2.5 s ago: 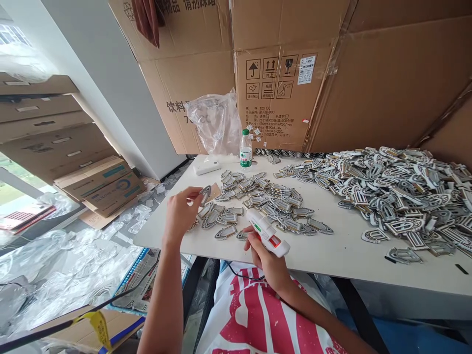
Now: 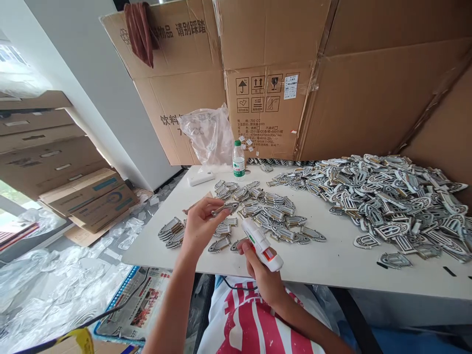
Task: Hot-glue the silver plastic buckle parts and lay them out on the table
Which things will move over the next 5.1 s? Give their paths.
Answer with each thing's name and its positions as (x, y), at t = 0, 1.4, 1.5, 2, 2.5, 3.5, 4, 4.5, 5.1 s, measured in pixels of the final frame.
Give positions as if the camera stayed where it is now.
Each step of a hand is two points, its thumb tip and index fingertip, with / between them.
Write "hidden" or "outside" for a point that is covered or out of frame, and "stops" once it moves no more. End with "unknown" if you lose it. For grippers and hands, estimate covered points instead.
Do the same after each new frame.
silver plastic buckle part: (226, 207) (223, 219) (224, 216) (219, 205) (220, 208) (227, 225) (226, 227) (226, 227) (223, 218)
left hand: (232, 209)/(226, 206) (233, 214)/(236, 212) (233, 213)/(235, 210) (226, 209)/(220, 195) (233, 212)/(226, 211) (239, 219)/(234, 214) (237, 219)/(233, 214) (236, 219)/(233, 215) (231, 214)/(231, 210)
right hand: (244, 243)/(238, 252) (246, 239)/(242, 244) (245, 239)/(240, 244) (246, 243)/(240, 250) (242, 244)/(239, 256) (244, 245)/(246, 257) (244, 247)/(247, 257) (245, 243)/(247, 260) (248, 241)/(249, 255)

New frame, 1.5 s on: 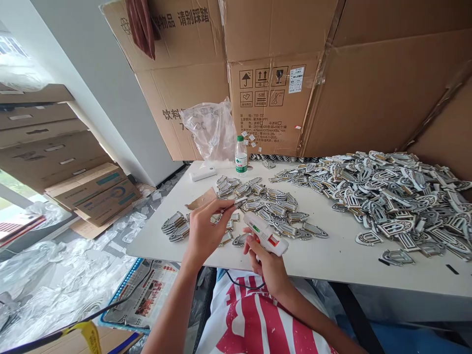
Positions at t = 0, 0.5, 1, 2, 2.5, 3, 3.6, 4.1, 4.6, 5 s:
white hot glue gun: (264, 232) (267, 241) (262, 240) (263, 240) (264, 240) (264, 240) (269, 239) (291, 238) stops
silver plastic buckle part: (229, 208) (223, 198) (223, 200) (231, 217) (230, 220) (230, 220) (226, 211) (242, 237) stops
left hand: (235, 208)/(237, 205) (229, 204)/(222, 189) (236, 206)/(229, 205) (241, 213)/(236, 209) (239, 214)/(235, 208) (239, 214)/(236, 209) (233, 209)/(233, 204) (243, 235)/(249, 234) (242, 229)/(247, 228) (251, 209)/(254, 204)
right hand: (248, 233)/(242, 239) (248, 237)/(242, 243) (245, 238)/(241, 250) (246, 239)/(248, 250) (246, 240)/(248, 251) (247, 237)/(249, 254) (250, 235)/(251, 249) (271, 228)/(266, 248) (269, 228)/(266, 247) (268, 228)/(265, 244)

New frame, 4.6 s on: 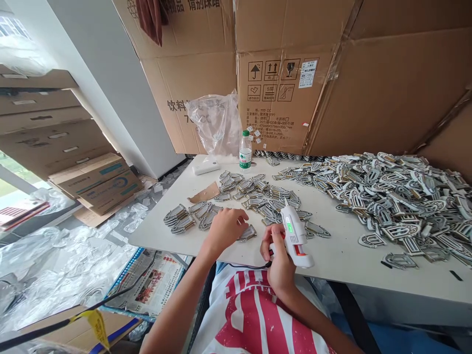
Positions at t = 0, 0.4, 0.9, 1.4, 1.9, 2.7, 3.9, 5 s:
white hot glue gun: (294, 235) (293, 234) (287, 231) (272, 233) (274, 234) (268, 231) stops
silver plastic buckle part: hidden hidden (244, 204) (246, 206) (245, 206) (238, 201) (239, 204) (234, 208)
left hand: (245, 224)/(249, 224) (254, 205)/(257, 200) (253, 208)/(251, 209) (252, 209)/(245, 209) (251, 213)/(245, 213) (239, 204)/(240, 206) (242, 207)/(237, 196) (239, 207)/(241, 199)
right hand: (274, 224)/(270, 243) (272, 224)/(268, 240) (267, 224)/(263, 239) (254, 229)/(254, 246) (255, 231)/(259, 249) (250, 231)/(245, 235) (249, 233)/(243, 247) (250, 231)/(245, 242)

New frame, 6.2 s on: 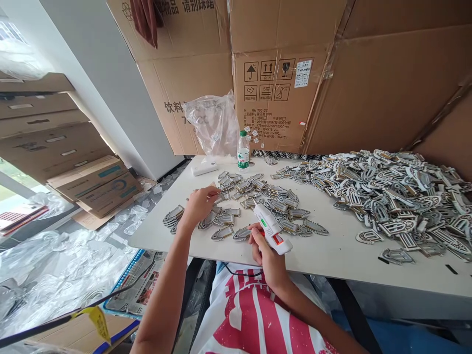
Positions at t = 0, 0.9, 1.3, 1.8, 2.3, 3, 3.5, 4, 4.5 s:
silver plastic buckle part: hidden hidden (248, 205) (241, 200) (243, 206) (243, 205) (237, 208) (229, 199) (223, 201)
left hand: (217, 196)/(223, 193) (242, 202)/(244, 202) (250, 208)/(247, 207) (245, 204)/(240, 204) (246, 210)/(243, 212) (246, 211)/(245, 214) (241, 207)/(244, 208) (235, 202)/(234, 202) (238, 201)/(232, 197)
right hand: (254, 226)/(250, 232) (259, 224)/(256, 231) (258, 223)/(256, 230) (253, 227)/(250, 243) (251, 228)/(250, 245) (253, 229)/(254, 246) (254, 228)/(245, 235) (250, 232)/(240, 240) (250, 233)/(241, 241)

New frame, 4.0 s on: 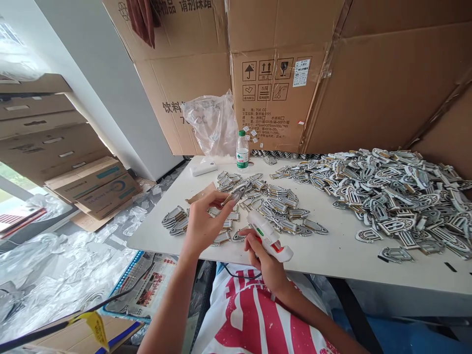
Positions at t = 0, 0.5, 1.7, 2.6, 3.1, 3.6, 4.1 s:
white hot glue gun: (268, 236) (270, 238) (266, 239) (266, 239) (265, 238) (263, 232) (285, 237)
silver plastic buckle part: (228, 200) (222, 202) (236, 214) (235, 216) (235, 216) (230, 207) (221, 201)
left hand: (235, 202)/(233, 202) (237, 202)/(231, 198) (239, 209)/(237, 198) (239, 209)/(237, 198) (238, 209)/(237, 199) (232, 207)/(237, 201) (229, 201)/(226, 193)
right hand: (249, 232)/(240, 240) (249, 233)/(240, 241) (248, 235)/(243, 250) (247, 236)/(250, 253) (248, 234)/(247, 250) (245, 231)/(247, 248) (262, 229)/(263, 240)

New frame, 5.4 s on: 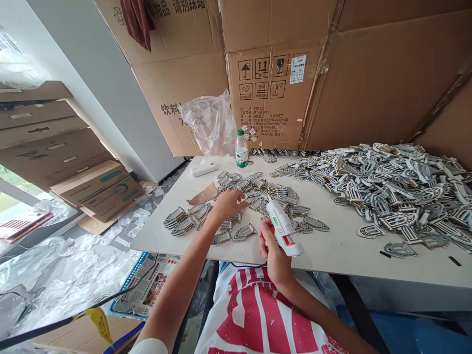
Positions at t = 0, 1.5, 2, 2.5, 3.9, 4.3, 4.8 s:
white hot glue gun: (282, 227) (270, 229) (270, 228) (268, 231) hidden hidden (265, 231)
silver plastic buckle part: (244, 200) (244, 201) (240, 203) (235, 198) (237, 208) stops
left hand: (245, 204)/(245, 203) (250, 207)/(245, 210) (243, 206)/(244, 207) (235, 201)/(236, 202) (241, 206)/(237, 200) stops
right hand: (262, 221)/(263, 232) (252, 226)/(254, 244) (253, 225)/(248, 236) (249, 229)/(243, 230) unknown

